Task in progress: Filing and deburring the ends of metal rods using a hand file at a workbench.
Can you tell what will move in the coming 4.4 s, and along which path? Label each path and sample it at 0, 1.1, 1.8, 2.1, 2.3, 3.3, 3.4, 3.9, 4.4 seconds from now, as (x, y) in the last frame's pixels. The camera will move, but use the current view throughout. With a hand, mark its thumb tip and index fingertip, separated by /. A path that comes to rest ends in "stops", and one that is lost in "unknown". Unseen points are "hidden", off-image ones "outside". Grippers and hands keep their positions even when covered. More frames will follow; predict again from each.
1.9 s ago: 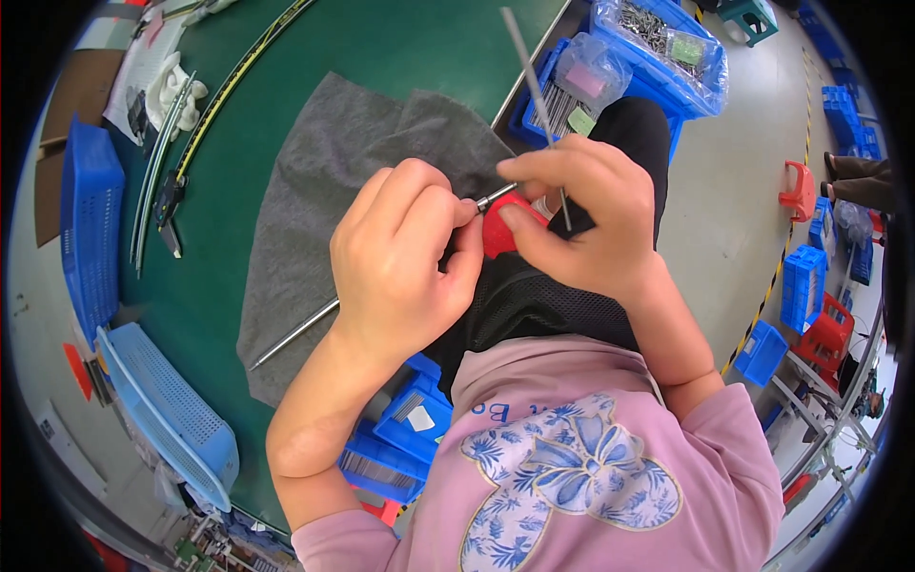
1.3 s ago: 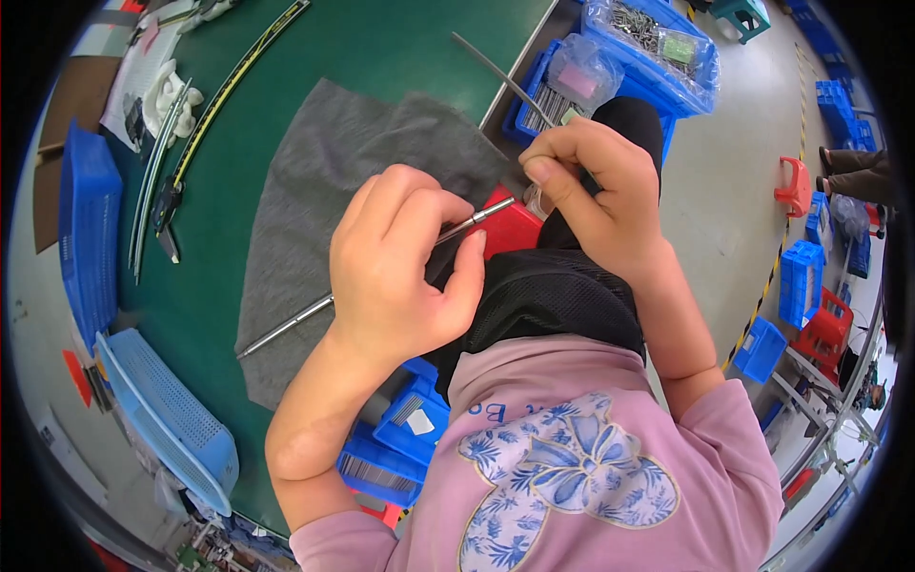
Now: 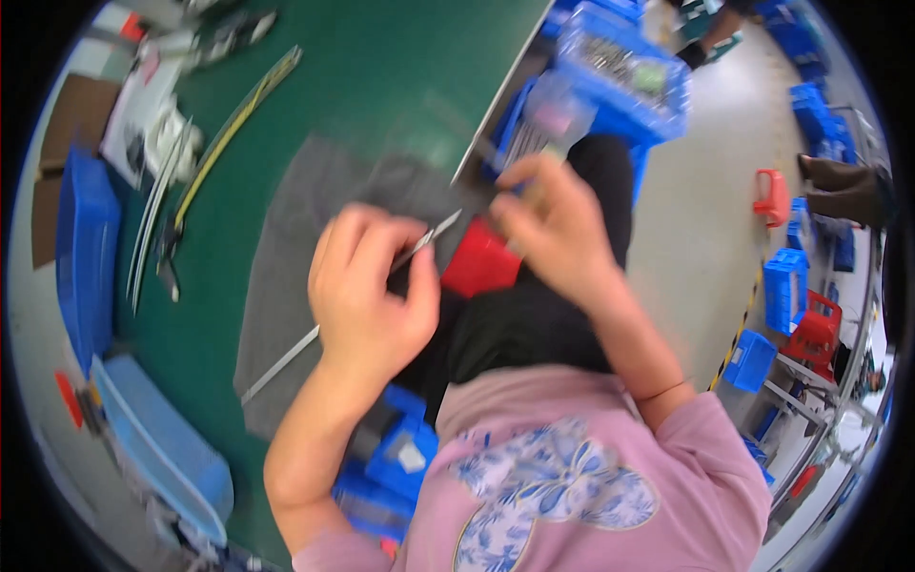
flat metal hand file: (483, 146) (421, 179) (476, 201) (484, 207) (476, 181) (345, 20) (345, 24) hidden hidden
steel rod with collar: (352, 303) (369, 267) (344, 313) (340, 325) (345, 322) (359, 324) (358, 323) (374, 324) (384, 329)
small metal pin: hidden hidden hidden (326, 32) (326, 32) (343, 27) (344, 28) (234, 18) hidden
left hand: (417, 248)/(414, 240) (381, 252)/(376, 251) (418, 252)/(415, 248) (422, 255)/(417, 249) (432, 253)/(427, 247) (454, 253)/(445, 245) (453, 253)/(444, 246) (474, 259)/(459, 247) (485, 264)/(467, 256)
right hand: (492, 204)/(500, 198) (450, 202)/(453, 198) (499, 219)/(495, 216) (479, 227)/(492, 221) (481, 204)/(493, 194) (373, 23)/(372, 14) (376, 23)/(377, 16) (257, 16)/(264, 11) outside

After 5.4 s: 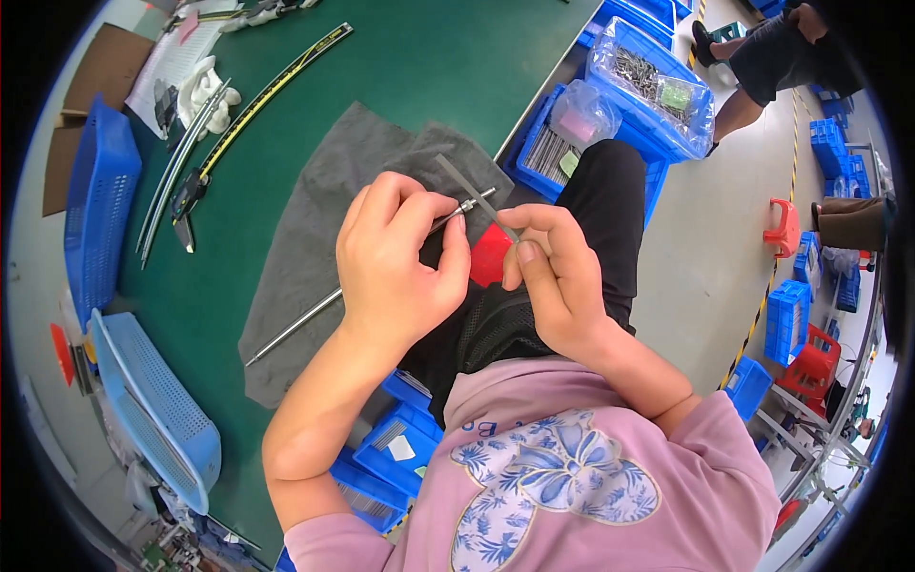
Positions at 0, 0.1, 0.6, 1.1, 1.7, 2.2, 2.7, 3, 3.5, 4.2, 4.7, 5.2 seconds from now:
flat metal hand file: (478, 197) (477, 204) (470, 205) (478, 206) (482, 211) (465, 199) (461, 190) (459, 187) (492, 225) (460, 187) (495, 231) (474, 208)
steel rod with collar: (369, 273) (369, 274) (377, 273) (381, 274) (386, 275) stops
right hand: (524, 245)/(504, 216) (522, 249)/(501, 219) (510, 264)/(487, 228) (515, 266)/(493, 226) (529, 266)/(495, 230) (521, 270)/(488, 229) (518, 260)/(488, 227) (509, 248)/(484, 217) (541, 273)/(506, 241) (515, 266)/(486, 230) (534, 280)/(504, 246) (541, 279)/(504, 239)

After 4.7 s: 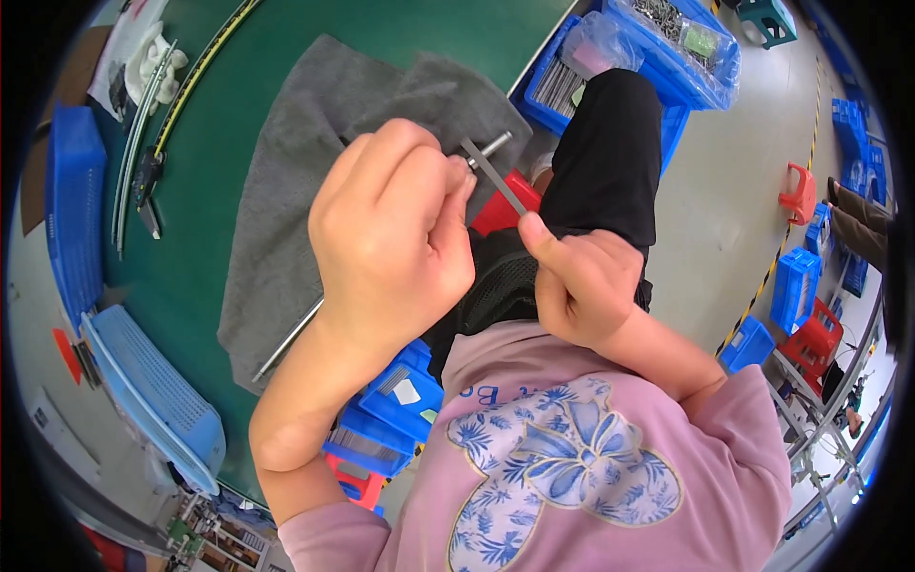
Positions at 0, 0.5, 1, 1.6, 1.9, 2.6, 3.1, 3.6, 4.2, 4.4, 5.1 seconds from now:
flat metal hand file: (503, 186) (478, 159) (462, 139) (448, 127) (443, 122) (473, 156) (461, 142) (495, 186) (473, 173) (484, 169) (412, 171)
steel rod with collar: (377, 249) (374, 250) (379, 249) (378, 248) (379, 247) (375, 250) (380, 250) (376, 249) (371, 248) (388, 242) (370, 214)
left hand: (450, 178)/(442, 186) (443, 170)/(433, 185) (448, 183)/(441, 185) (447, 185)/(441, 184) (448, 186)/(443, 184) (450, 187)/(446, 184) (450, 188)/(445, 187) (448, 184)/(443, 183) (438, 186)/(430, 189) (449, 177)/(447, 173) (391, 183)/(377, 195)
right hand: (549, 243)/(514, 206) (557, 244)/(515, 200) (518, 216)/(490, 183) (515, 215)/(488, 180) (518, 207)/(486, 173) (559, 242)/(515, 197) (544, 238)/(504, 193) (531, 227)/(505, 197) (506, 217)/(482, 188) (506, 211)/(481, 193) (463, 214)/(436, 186)

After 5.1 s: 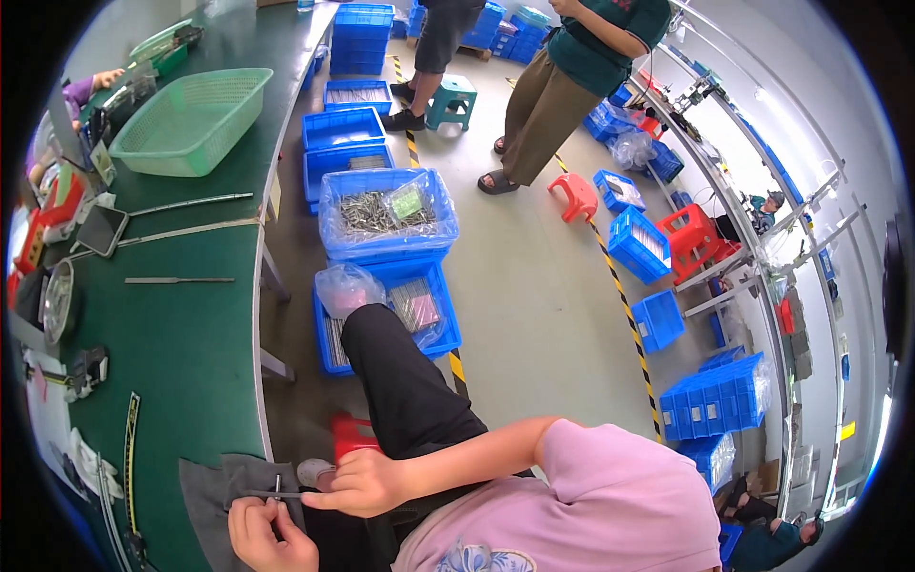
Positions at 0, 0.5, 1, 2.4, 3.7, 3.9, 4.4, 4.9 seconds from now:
flat metal hand file: (280, 495) (277, 502) (284, 473) (348, 451) (309, 422) (300, 417) (248, 431) (277, 395)
steel rod with collar: (274, 532) (280, 546) (286, 556) (283, 552) (282, 553) (279, 561) stops
gray cloth: (226, 526) (226, 526) (226, 526) (226, 526) (249, 532) (247, 536) (242, 540) (239, 536)
left hand: (273, 510)/(269, 521) (278, 516)/(275, 524) (295, 498)/(288, 502) (293, 500)/(283, 504) (291, 503)/(284, 507) (286, 508)/(278, 512) stops
right hand: (330, 498)/(296, 498) (341, 515)/(299, 506) (355, 487)/(312, 487) (390, 469)/(355, 465) (314, 464)/(312, 454) (307, 473)/(310, 466) (274, 471)/(282, 472) (313, 453)/(305, 449)

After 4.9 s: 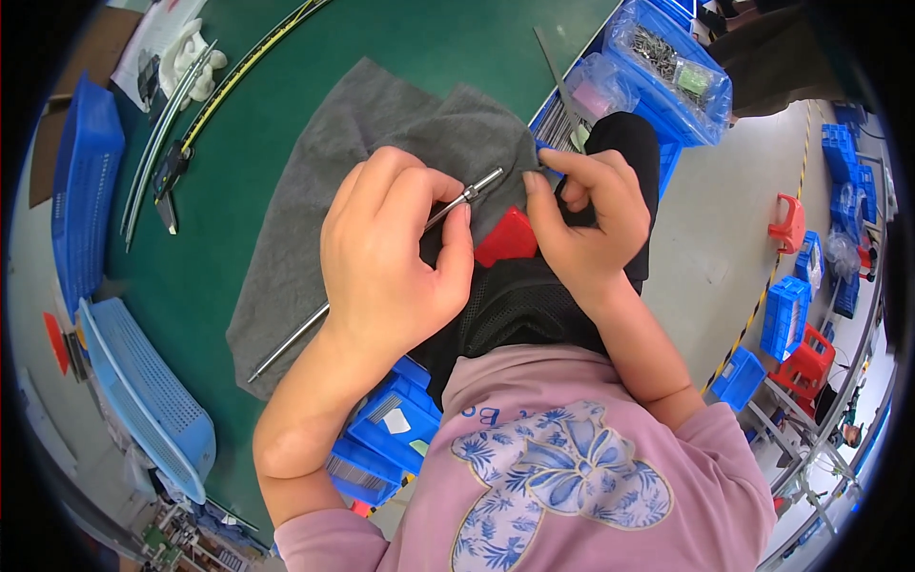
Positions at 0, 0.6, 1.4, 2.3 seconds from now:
flat metal hand file: (562, 93) (511, 111) (532, 138) (495, 130)
steel rod with collar: (372, 272) (380, 279) (88, 348) (376, 253)
left hand: (445, 206)/(444, 199) (454, 226)/(447, 213) (98, 305)/(82, 300) (207, 354)/(222, 320)
right hand: (530, 179)/(541, 166) (506, 196)/(504, 175) (518, 224)/(525, 191) (491, 211)/(499, 204)

